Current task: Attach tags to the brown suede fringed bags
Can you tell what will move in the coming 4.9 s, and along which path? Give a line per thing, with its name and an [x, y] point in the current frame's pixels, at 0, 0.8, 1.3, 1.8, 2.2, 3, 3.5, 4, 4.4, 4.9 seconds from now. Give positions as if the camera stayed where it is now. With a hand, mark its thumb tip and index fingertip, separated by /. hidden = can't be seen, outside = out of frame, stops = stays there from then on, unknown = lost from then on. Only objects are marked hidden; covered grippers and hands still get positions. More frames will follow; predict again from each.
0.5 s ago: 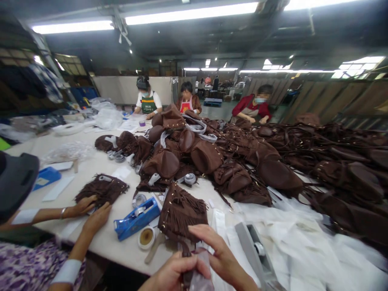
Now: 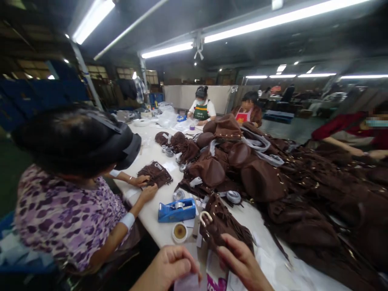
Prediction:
brown strap with gold buckle: [212, 230] hidden hidden [247, 266] [235, 262] [241, 287] [247, 281] [251, 279] [246, 274] [248, 279]
translucent plastic sleeve: [188, 283] hidden hidden [219, 271] [216, 276] [216, 260] [223, 268] [220, 271] [219, 260] [219, 262]
left hand: [196, 265]/[197, 272] [188, 249]/[190, 246] [179, 240]/[180, 229] [181, 229]/[180, 222] [222, 262]/[222, 267] [213, 256]/[217, 259] [220, 264]/[224, 264] [223, 279]/[227, 267] [217, 263]/[223, 259] [217, 264]/[224, 259]

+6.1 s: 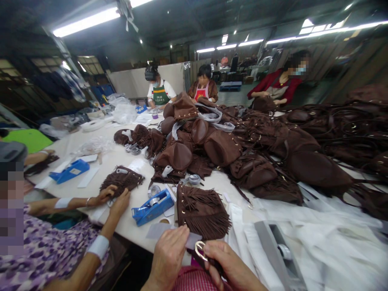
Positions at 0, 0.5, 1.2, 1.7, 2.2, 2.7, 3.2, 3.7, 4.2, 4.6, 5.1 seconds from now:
brown strap with gold buckle: [207, 257] [208, 258] [208, 259] [208, 260] [200, 258] [187, 264] [174, 274] [175, 279] [171, 280] [171, 281] [170, 283]
translucent plastic sleeve: [179, 236] [178, 237] [181, 243] [169, 235] [167, 230] [177, 274] outside outside outside outside outside
left hand: [184, 244]/[190, 232] [184, 247]/[192, 235] [188, 249]/[193, 238] [193, 251]/[200, 240] [190, 265]/[196, 240] [186, 273]/[180, 280] [169, 290]/[168, 284] [167, 284]/outside [162, 290]/outside [164, 284]/outside outside
right hand: [202, 245]/[204, 268] [202, 245]/[204, 267] [203, 247]/[203, 267] [201, 242]/[199, 264] [198, 253]/[193, 257] [191, 270]/[189, 273] [179, 275]/[179, 278] [176, 282]/[175, 283] [175, 278]/[168, 282] [176, 276]/[169, 279] [176, 279]/[170, 283]

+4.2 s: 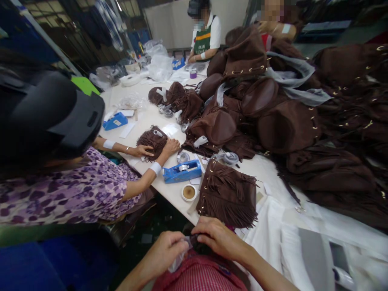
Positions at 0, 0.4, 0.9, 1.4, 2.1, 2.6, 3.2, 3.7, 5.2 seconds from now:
brown strap with gold buckle: [194, 240] [194, 240] [193, 242] [192, 240] [194, 243] [197, 240] [202, 232] [201, 227] [207, 219]
translucent plastic sleeve: [179, 255] [178, 260] [179, 263] [180, 265] [182, 258] [177, 262] [186, 249] [194, 237] [198, 231]
left hand: [186, 245]/[184, 254] [188, 241]/[191, 248] [187, 250]/[192, 249] [193, 251]/[198, 243] [193, 251]/[195, 246] [191, 248]/[190, 253] [197, 241]/[197, 251] [195, 234]/[195, 244] [206, 219]/[205, 217]
right hand: [198, 240]/[191, 240] [199, 239]/[192, 238] [199, 242]/[193, 242] [199, 244]/[194, 243] [198, 240]/[193, 244] [204, 236]/[207, 245] [207, 235]/[201, 233] [205, 227]/[204, 228] [217, 214]/[213, 220]

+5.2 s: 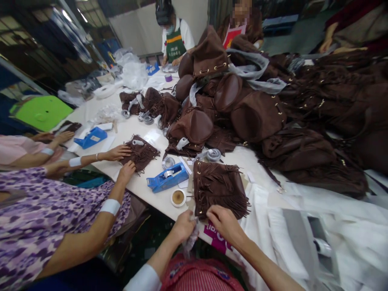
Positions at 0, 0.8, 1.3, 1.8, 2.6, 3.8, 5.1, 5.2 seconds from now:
brown strap with gold buckle: [198, 222] [205, 229] [213, 218] [233, 238] [234, 238] [223, 194] [250, 167] [248, 174]
translucent plastic sleeve: [191, 237] [206, 243] [230, 234] [236, 243] [236, 239] [225, 192] [253, 165] [251, 169]
left hand: [197, 221]/[197, 219] [202, 214]/[199, 211] [201, 209]/[201, 209] [214, 223]/[219, 230] [206, 233]/[206, 237] [223, 194]/[229, 194] [256, 171]/[255, 172] [249, 178]/[255, 178]
right hand: [205, 215]/[203, 222] [208, 227]/[208, 223] [222, 221]/[224, 215] [227, 222]/[224, 232] [273, 233]/[251, 221] [226, 219]/[218, 193] [263, 162]/[245, 159] [254, 172]/[238, 174]

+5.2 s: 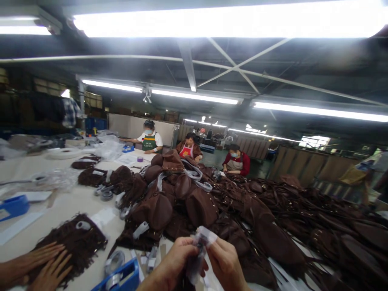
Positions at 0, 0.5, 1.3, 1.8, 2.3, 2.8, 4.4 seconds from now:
brown suede fringed bag: [183, 282] [183, 282] [183, 282] [193, 284] [230, 268] [256, 262] outside
brown strap with gold buckle: [200, 251] [196, 267] [200, 282] [200, 289] outside [208, 245] [154, 277]
translucent plastic sleeve: [201, 247] [197, 263] [201, 280] [201, 288] outside [208, 244] [155, 272]
left hand: [201, 253]/[204, 255] [203, 273]/[205, 278] [197, 282]/[203, 270] outside/[207, 282] [204, 281]/[206, 285] [208, 238]/[215, 241] [140, 279]/[149, 274]
right hand: [203, 248]/[195, 252] [202, 276]/[190, 273] outside outside/[203, 285] [213, 284]/[203, 280] [215, 231]/[208, 223] [204, 272]/[203, 287]

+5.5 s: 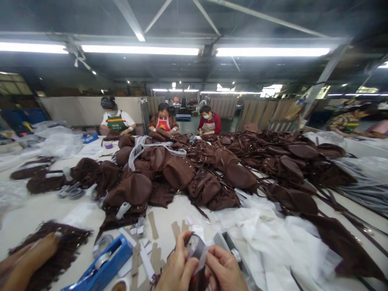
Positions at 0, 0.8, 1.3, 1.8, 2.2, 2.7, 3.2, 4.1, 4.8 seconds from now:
brown suede fringed bag: [197, 280] [184, 269] [183, 268] [183, 264] [178, 265] [173, 273] [171, 278] [164, 286] [164, 280]
brown strap with gold buckle: [196, 251] [196, 260] [198, 265] [197, 271] [194, 288] outside outside outside [189, 289]
translucent plastic sleeve: [196, 251] [196, 260] [199, 265] [197, 270] [193, 286] outside outside outside [188, 287]
cardboard strip tag: [207, 263] [206, 274] [189, 251] [189, 254] [190, 262] [190, 277] [193, 284] [189, 276] [187, 272]
left hand: [192, 257]/[188, 233] [196, 264]/[197, 258] [199, 272]/[200, 271] [197, 280]/[200, 277] [195, 290]/outside [198, 285]/[206, 282] outside [187, 272]/outside [183, 279]/outside
right hand: [200, 249]/[200, 261] [203, 261]/[207, 264] [207, 271]/[210, 271] [211, 281]/[205, 285] [196, 279]/[197, 289] [192, 274]/[199, 275] [193, 275]/[192, 261] [195, 271]/[190, 276] [188, 267]/[185, 278]

